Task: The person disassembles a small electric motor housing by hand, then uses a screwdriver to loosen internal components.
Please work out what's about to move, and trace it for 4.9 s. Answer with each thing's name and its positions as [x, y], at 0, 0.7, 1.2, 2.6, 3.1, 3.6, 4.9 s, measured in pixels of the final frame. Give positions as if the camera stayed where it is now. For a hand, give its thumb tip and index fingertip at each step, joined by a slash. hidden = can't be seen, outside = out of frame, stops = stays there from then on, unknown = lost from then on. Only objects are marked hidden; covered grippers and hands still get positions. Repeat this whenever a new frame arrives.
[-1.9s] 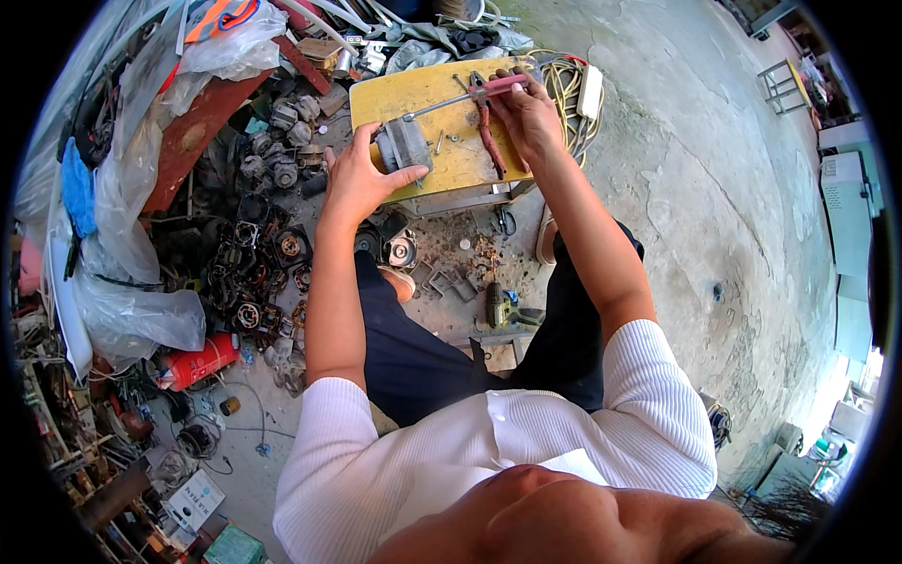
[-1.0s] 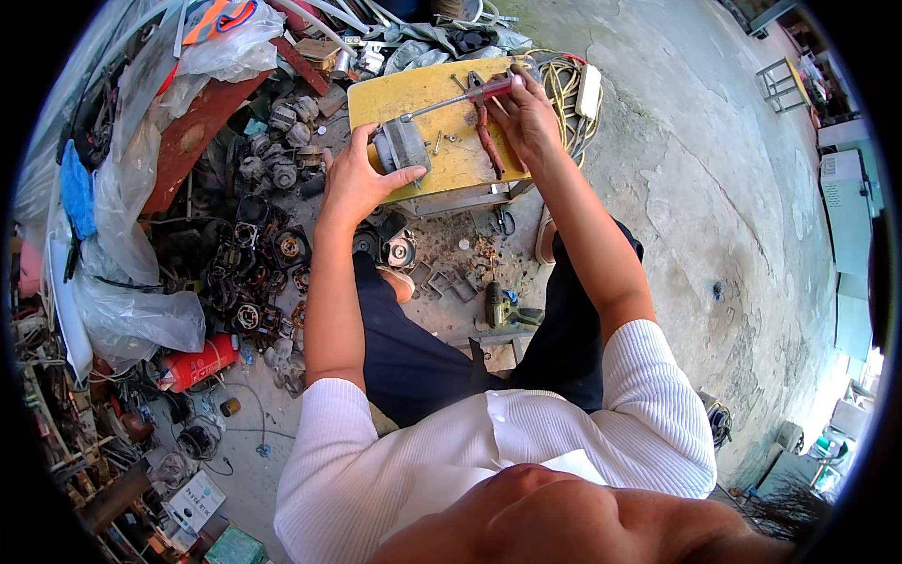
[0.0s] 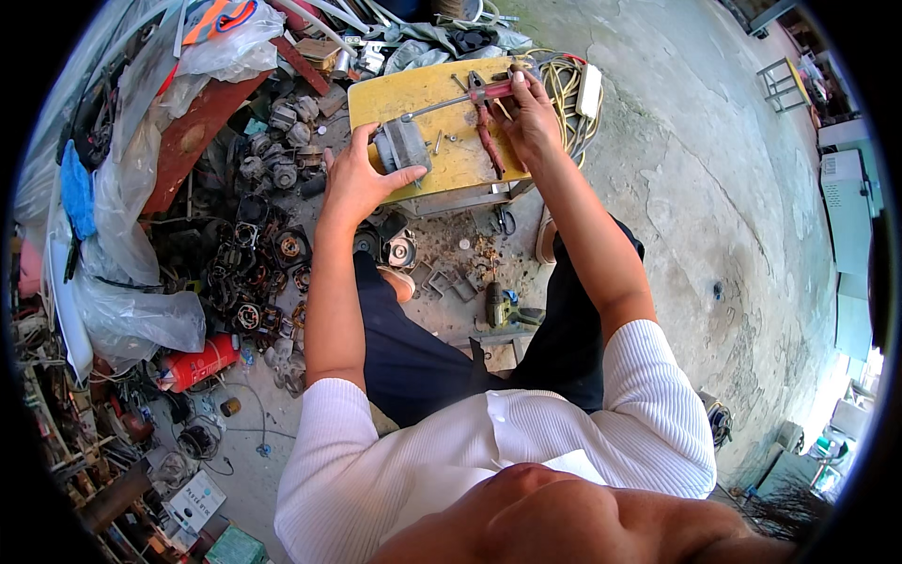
red-handled screwdriver: [471, 96] [470, 95] [497, 80] [495, 127] stops
right hand: [516, 78]/[513, 70] [513, 76]/[507, 73] [533, 71]/[529, 64] [421, 110]/[422, 111] [416, 110]/[413, 108] stops

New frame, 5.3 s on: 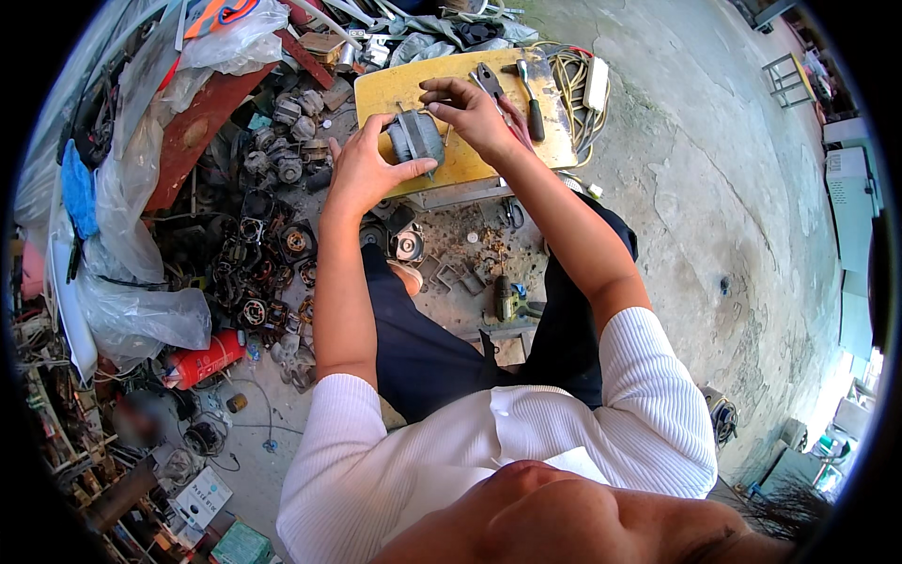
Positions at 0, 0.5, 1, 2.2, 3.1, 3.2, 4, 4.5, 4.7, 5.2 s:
gray motor housing with rotor: [417, 138] [419, 143] [419, 142] [418, 143] [421, 143] [421, 143] [433, 136] [425, 119] stops
left hand: [430, 165]/[390, 117] [417, 141]/[390, 119] [389, 119]/[388, 119] [382, 113]/[369, 108] [403, 133]/[407, 147] [403, 133]/[407, 147] [405, 124]/[422, 123] [420, 127]/[419, 111] [425, 130]/[422, 110] [432, 130]/[425, 104]
right hand: [429, 103]/[422, 88] [434, 106]/[431, 103] [427, 126]/[426, 110] [453, 127]/[454, 97] [441, 174]/[424, 108] [441, 174]/[424, 108] [452, 176]/[435, 90] [445, 134]/[449, 111] [444, 134]/[448, 112] [441, 142]/[441, 105]

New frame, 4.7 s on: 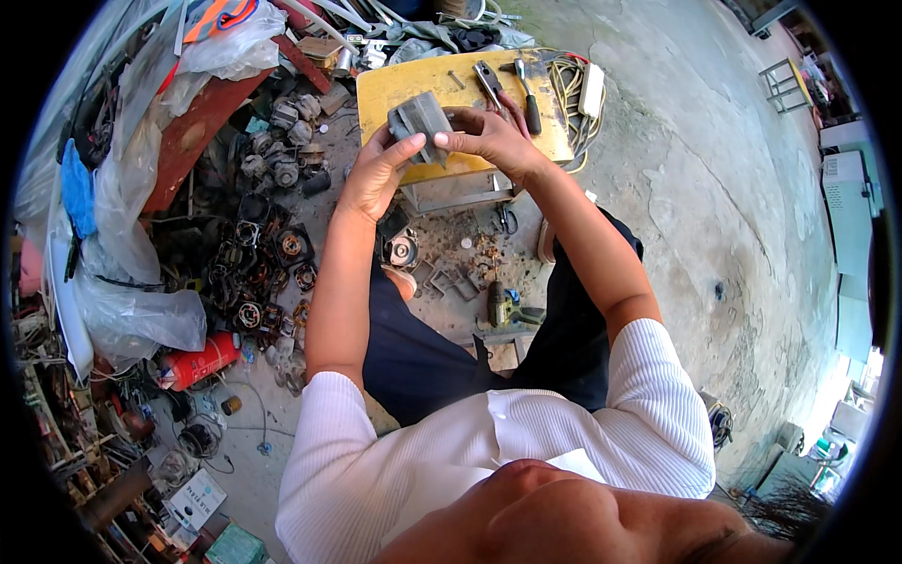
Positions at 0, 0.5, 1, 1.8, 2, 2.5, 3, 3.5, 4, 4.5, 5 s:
gray motor housing with rotor: [420, 125] [420, 128] [423, 120] [469, 97] [471, 96] [456, 91] [454, 93] [458, 95] [466, 88] stops
stator with copper windings: hidden hidden hidden [389, 115] [390, 116] [390, 120] [394, 119] [397, 119] [424, 115] [436, 102] [446, 91]
blue-gray motor end cover: hidden hidden hidden [369, 128] [371, 129] [375, 129] [379, 128] [382, 125] [402, 114] [404, 112] [391, 111]
left hand: [417, 137]/[416, 116] [425, 137]/[419, 110] [421, 123]/[419, 105] [360, 110]/[379, 108] [360, 112]/[380, 110] [372, 110]/[383, 109] [376, 109]/[386, 109] [389, 112]/[392, 106] [420, 123]/[417, 102] [412, 116]/[417, 100] [359, 105]/[399, 99]
right hand: [436, 141]/[442, 118] [434, 148]/[434, 111] [433, 137]/[440, 107] [482, 82]/[468, 97] [463, 105]/[481, 94] [443, 112]/[483, 73] [445, 117]/[476, 69] [435, 120]/[453, 76] [426, 154]/[432, 109] [438, 127]/[439, 107] [473, 90]/[444, 105]

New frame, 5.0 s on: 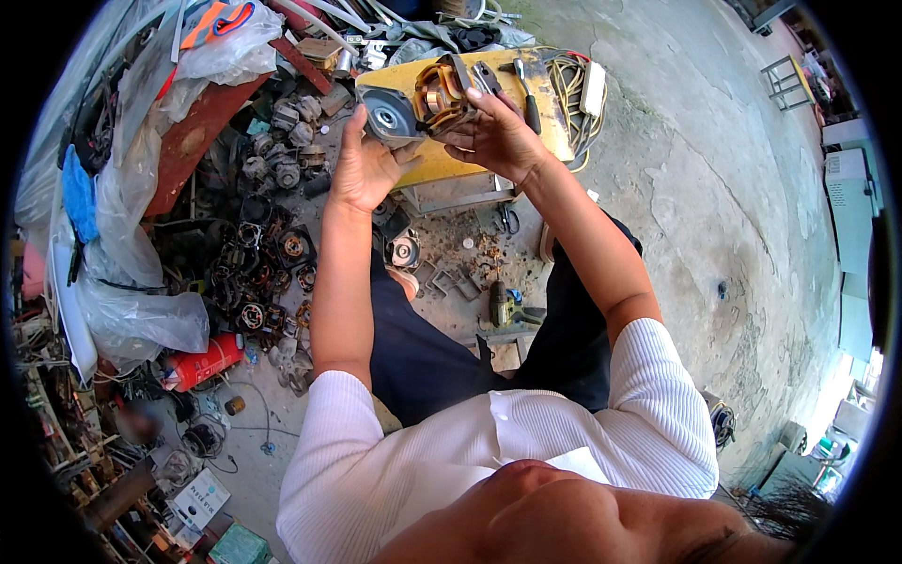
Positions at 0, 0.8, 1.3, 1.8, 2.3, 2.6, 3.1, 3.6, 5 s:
stator with copper windings: [444, 93] [453, 89] [453, 93] [467, 85] [458, 84] [470, 88] [493, 89] [498, 90] [493, 113]
blue-gray motor end cover: [389, 114] [401, 111] [414, 124] [415, 122] [400, 120] [411, 119] [438, 131] [440, 138] [423, 164]
left hand: [356, 109]/[397, 102] [378, 108]/[403, 98] [418, 135]/[428, 108] [417, 136]/[431, 109] [406, 140]/[412, 109] [425, 150]/[413, 99] [453, 142]/[435, 105] [451, 161]/[439, 116] [406, 176]/[408, 134]
right hand: [470, 91]/[442, 107] [442, 112]/[458, 102] [455, 107]/[477, 90] [485, 78]/[472, 85] [478, 80]/[467, 89] [497, 75]/[480, 78] [491, 79]/[501, 75] [507, 69]/[494, 75] [500, 89]/[484, 108]

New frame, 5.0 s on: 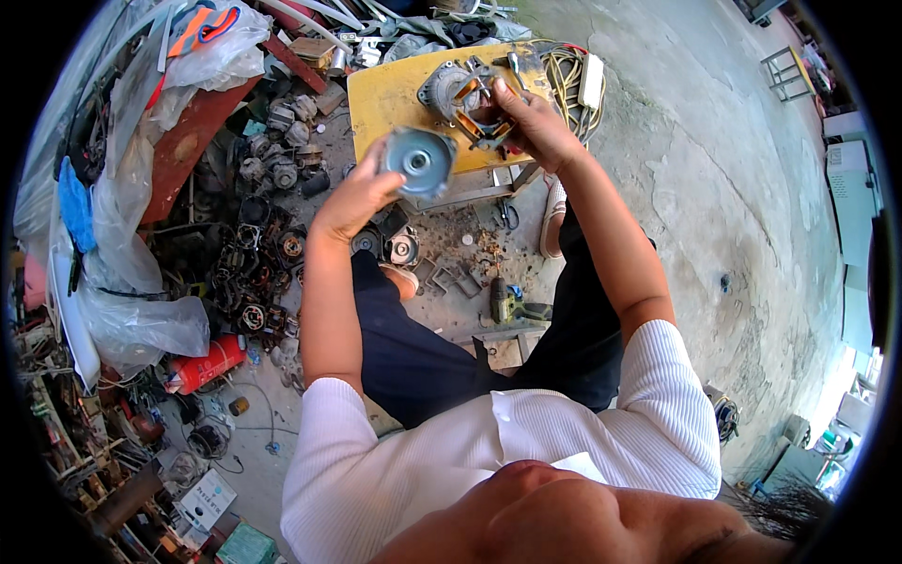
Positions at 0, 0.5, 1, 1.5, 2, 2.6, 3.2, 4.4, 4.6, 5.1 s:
gray motor housing with rotor: [447, 89] [447, 89] [447, 89] [447, 89] [447, 89] [447, 89] [456, 91] [451, 93] [457, 97] [491, 79]
stator with copper windings: [488, 109] [534, 68] [468, 108] [250, 154] [337, 324] hidden hidden hidden hidden hidden
blue-gray motor end cover: [417, 162] [383, 145] [371, 145] stops
left hand: [400, 175]/[402, 132] [365, 133]/[356, 118] [475, 147]/[427, 80] [254, 176]/[266, 160] [314, 323]/[331, 310] [281, 231]/[278, 229] [461, 123]/[453, 57] [441, 77]/[442, 74] [432, 74]/[450, 76] [410, 68]/[429, 84]
right hand: [494, 84]/[479, 103] [556, 54]/[532, 60] [498, 78]/[463, 86] [550, 51]/[502, 53] [538, 61]/[506, 64] [520, 63]/[506, 64] [527, 54]/[514, 56] [472, 95]/[469, 82] [465, 116]/[475, 84] [489, 93]/[491, 79]

